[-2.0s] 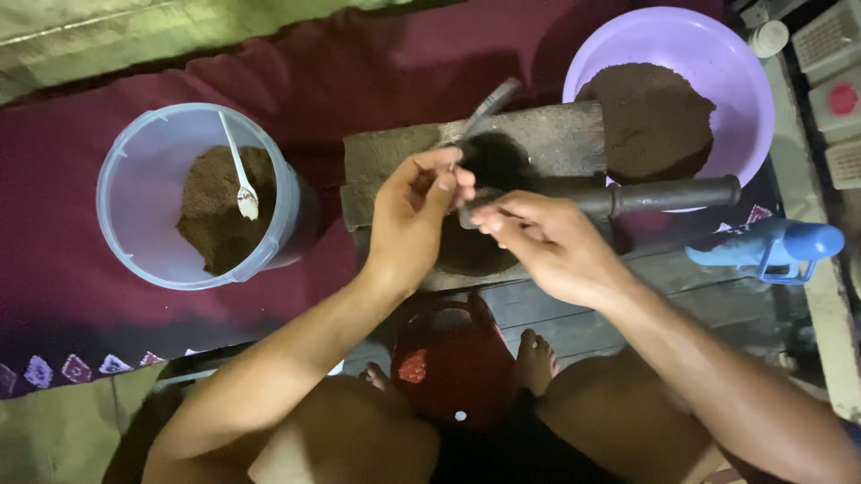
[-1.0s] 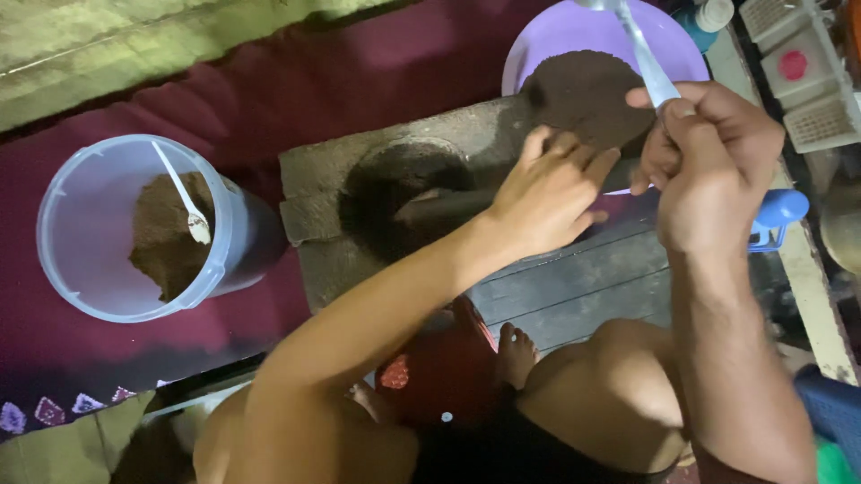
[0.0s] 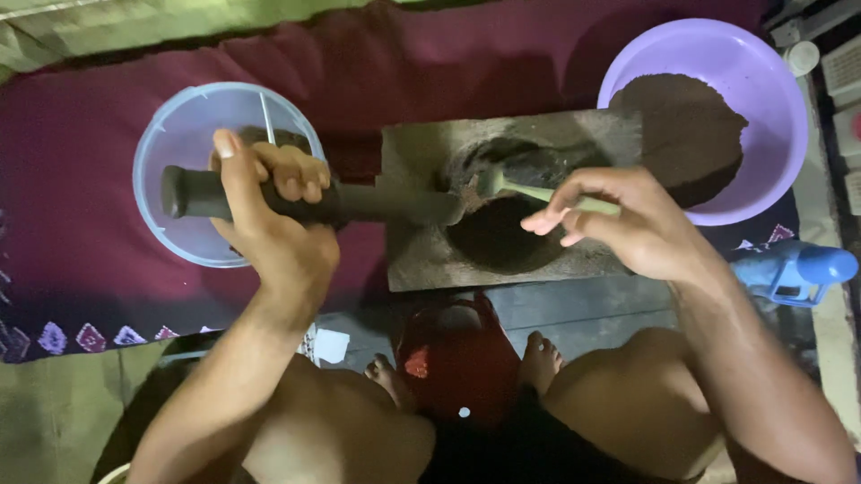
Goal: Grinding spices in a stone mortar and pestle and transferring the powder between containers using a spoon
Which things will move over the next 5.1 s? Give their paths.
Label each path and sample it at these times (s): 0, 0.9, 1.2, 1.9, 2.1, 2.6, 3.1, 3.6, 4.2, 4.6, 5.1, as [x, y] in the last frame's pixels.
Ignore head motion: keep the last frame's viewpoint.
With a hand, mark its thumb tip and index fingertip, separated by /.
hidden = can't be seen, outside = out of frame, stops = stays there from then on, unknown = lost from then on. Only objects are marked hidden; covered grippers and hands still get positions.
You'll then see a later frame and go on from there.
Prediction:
metal spoon: [541, 194] [534, 186] [536, 189] [550, 189] [552, 214] [554, 209] [543, 210] [530, 192] [561, 182] [548, 201] [526, 196]
long dark pestle: [320, 202] [334, 216] [336, 214] [354, 213] [353, 211] [356, 211] [355, 208] [356, 208] [354, 205] [335, 211] [360, 206]
left hand: [220, 142]/[257, 181] [265, 178]/[274, 213] [261, 176]/[272, 212] [280, 175]/[290, 210] [278, 170]/[291, 205] [274, 171]/[286, 200] [269, 165]/[287, 198] [265, 164]/[290, 197] [256, 165]/[276, 191] [226, 184]/[253, 227] [284, 186]/[298, 228]
right hand: [569, 224]/[554, 229] [537, 204]/[534, 208] [541, 201]/[532, 211] [549, 192]/[548, 197] [570, 209]/[558, 218] [558, 214]/[548, 223] [553, 206]/[549, 219] [532, 198]/[526, 204] [560, 185]/[564, 193] [544, 199]/[532, 212] [523, 214]/[512, 205]

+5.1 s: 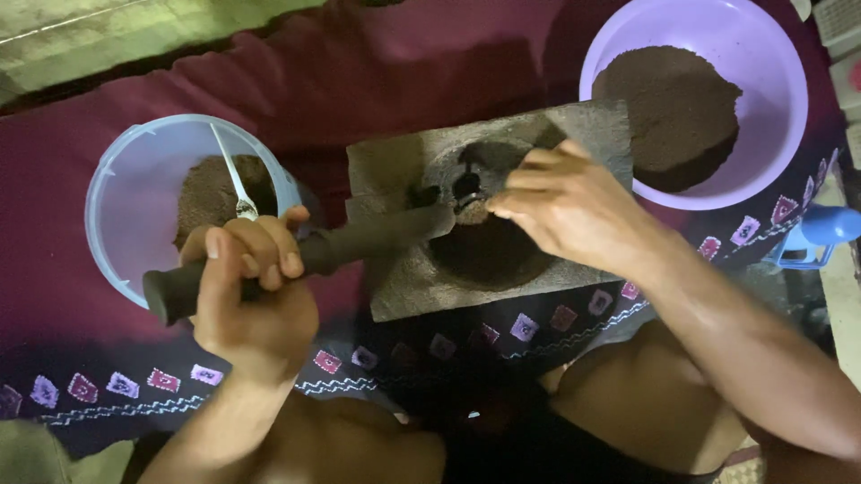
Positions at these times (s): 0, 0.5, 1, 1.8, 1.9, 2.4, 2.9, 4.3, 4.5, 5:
metal spoon: [509, 200] [530, 183] [524, 196] [527, 196] [525, 210] [532, 195] [538, 188] [508, 194] [507, 218] [497, 217]
long dark pestle: [316, 251] [322, 254] [324, 244] [319, 247] [318, 247] [339, 243] [348, 237] [306, 240] [309, 245] [313, 245]
left hand: [225, 242]/[250, 283] [234, 237]/[254, 283] [218, 217]/[246, 260] [223, 221]/[248, 261] [229, 222]/[250, 262] [253, 213]/[266, 257] [268, 200]/[287, 243] [213, 208]/[230, 252] stops
right hand: [507, 220]/[495, 212] [530, 186]/[517, 191] [519, 190]/[515, 206] [523, 194]/[526, 210] [527, 210]/[531, 224] [531, 199]/[530, 208] [539, 178]/[535, 189] [500, 199]/[507, 207] [500, 212]/[505, 223] [489, 211]/[487, 221]

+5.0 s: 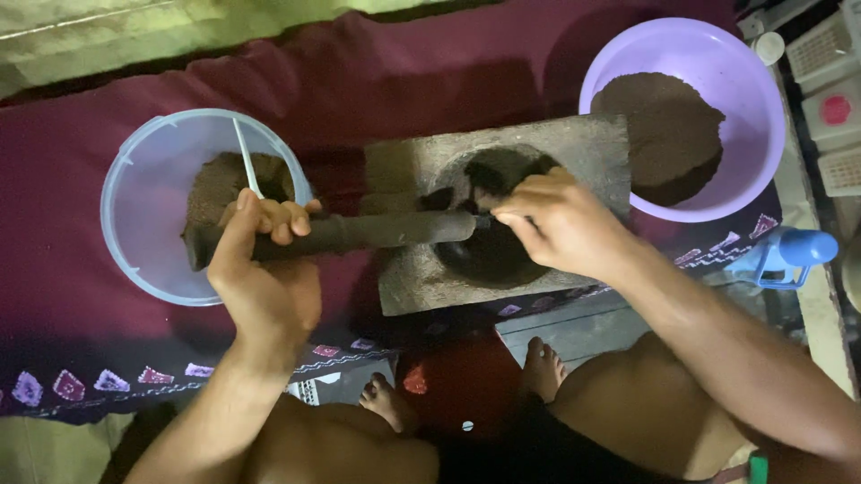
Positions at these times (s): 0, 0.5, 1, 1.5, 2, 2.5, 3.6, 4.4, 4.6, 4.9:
metal spoon: [509, 218] [516, 211] [538, 182] [528, 206] [534, 202] [542, 201] [528, 199] [552, 184] [531, 213] [525, 200]
left hand: [245, 195]/[260, 232] [247, 201]/[258, 240] [253, 204]/[261, 241] [255, 204]/[264, 241] [257, 212]/[266, 248] [258, 210]/[269, 245] [253, 205]/[268, 242] [260, 204]/[274, 239] stops
right hand: [501, 211]/[498, 221] [509, 219]/[518, 226] [542, 200]/[530, 192] [518, 211]/[521, 214] [528, 197]/[520, 196] [569, 198]/[545, 198] [539, 201]/[528, 212] [561, 180]/[550, 186] [532, 212]/[532, 222] [519, 205]/[520, 210]

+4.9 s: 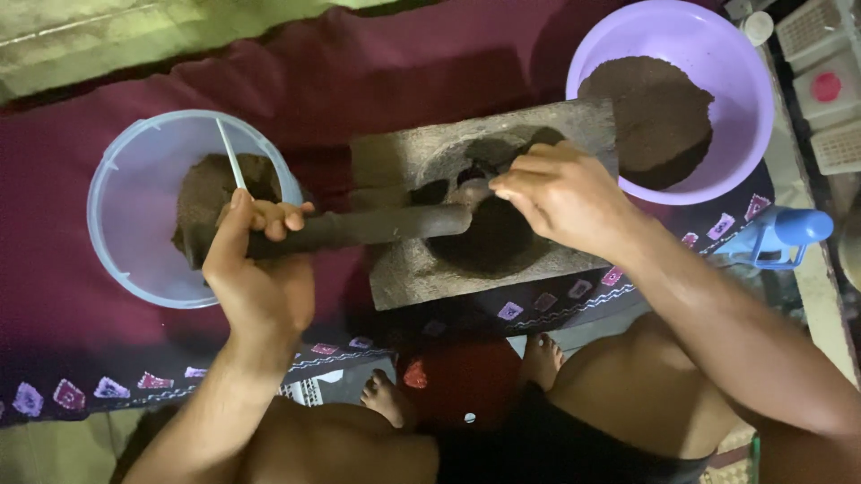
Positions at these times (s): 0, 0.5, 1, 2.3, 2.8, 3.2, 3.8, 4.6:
metal spoon: [509, 186] [525, 165] [519, 164] [512, 183] [512, 194] [511, 184] [524, 185] [526, 173]
right hand: [502, 190]/[505, 196] [516, 165]/[516, 171] [521, 166]/[517, 170] [505, 182]/[504, 188] [504, 195]/[513, 206] [512, 183]/[505, 191] [539, 177]/[530, 188] [540, 163]/[528, 171]

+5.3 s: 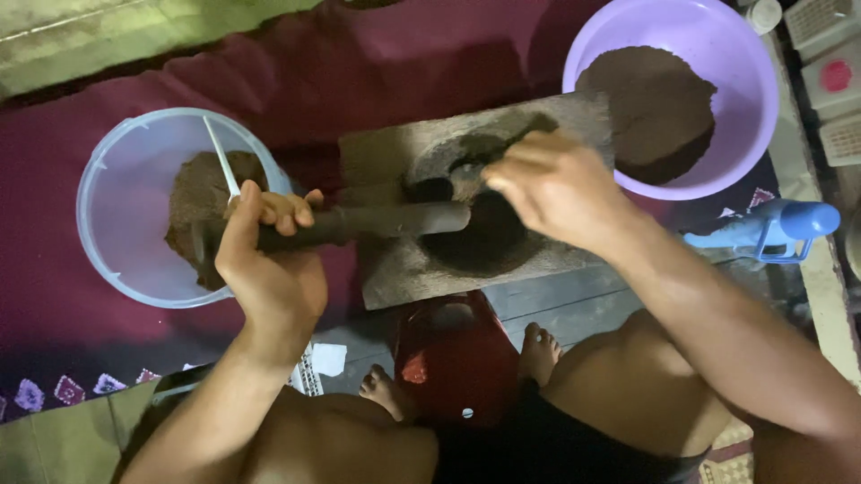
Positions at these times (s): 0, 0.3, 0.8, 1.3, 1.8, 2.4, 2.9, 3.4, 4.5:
metal spoon: [500, 172] [517, 174] [571, 103] [542, 1] [533, 18] [526, 23] [520, 19] [515, 25] [520, 31]
long dark pestle: [339, 226] [362, 219] [403, 187] [451, 202] [413, 196] [459, 204] [465, 202] [447, 207] [435, 200]
left hand: [244, 191]/[263, 228] [299, 178]/[309, 219] [366, 178]/[363, 204] [433, 168]/[436, 137] [395, 147]/[400, 202] [458, 191]/[446, 240] [466, 176]/[454, 228] [450, 171]/[440, 226] [449, 146]/[433, 203]
right hand: [497, 178]/[496, 187] [506, 188]/[513, 193] [625, 117]/[628, 105] [563, 47]/[551, 27] [544, 63]/[547, 51] [538, 56]/[539, 57] [537, 62]/[539, 64] stops

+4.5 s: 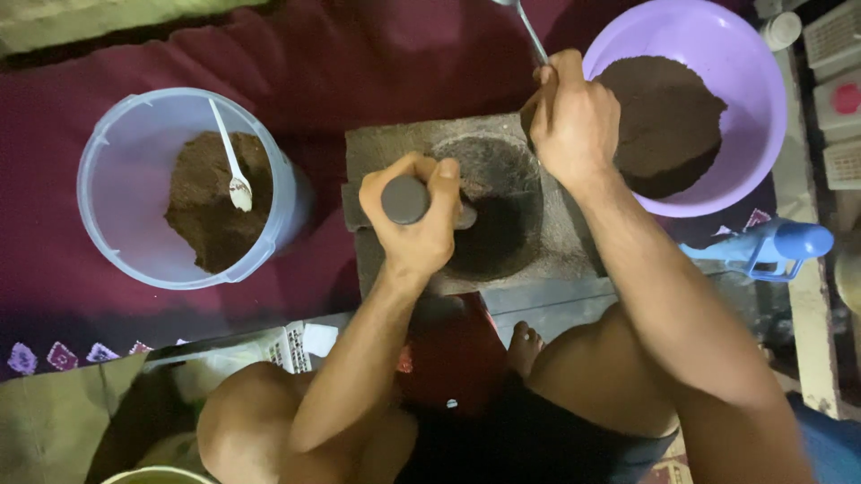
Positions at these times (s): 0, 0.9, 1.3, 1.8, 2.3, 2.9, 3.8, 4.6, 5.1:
long dark pestle: [436, 208] [426, 228] [439, 226] [444, 235] [449, 236] [457, 236] [456, 234] [482, 227] [441, 233]
left hand: [453, 157]/[433, 211] [439, 217]/[425, 256] [474, 185]/[458, 228] [489, 203]/[453, 238] [492, 206]/[456, 240] [502, 211]/[473, 242] [475, 244]/[441, 278] [523, 239]/[492, 264] [460, 233]/[430, 272]

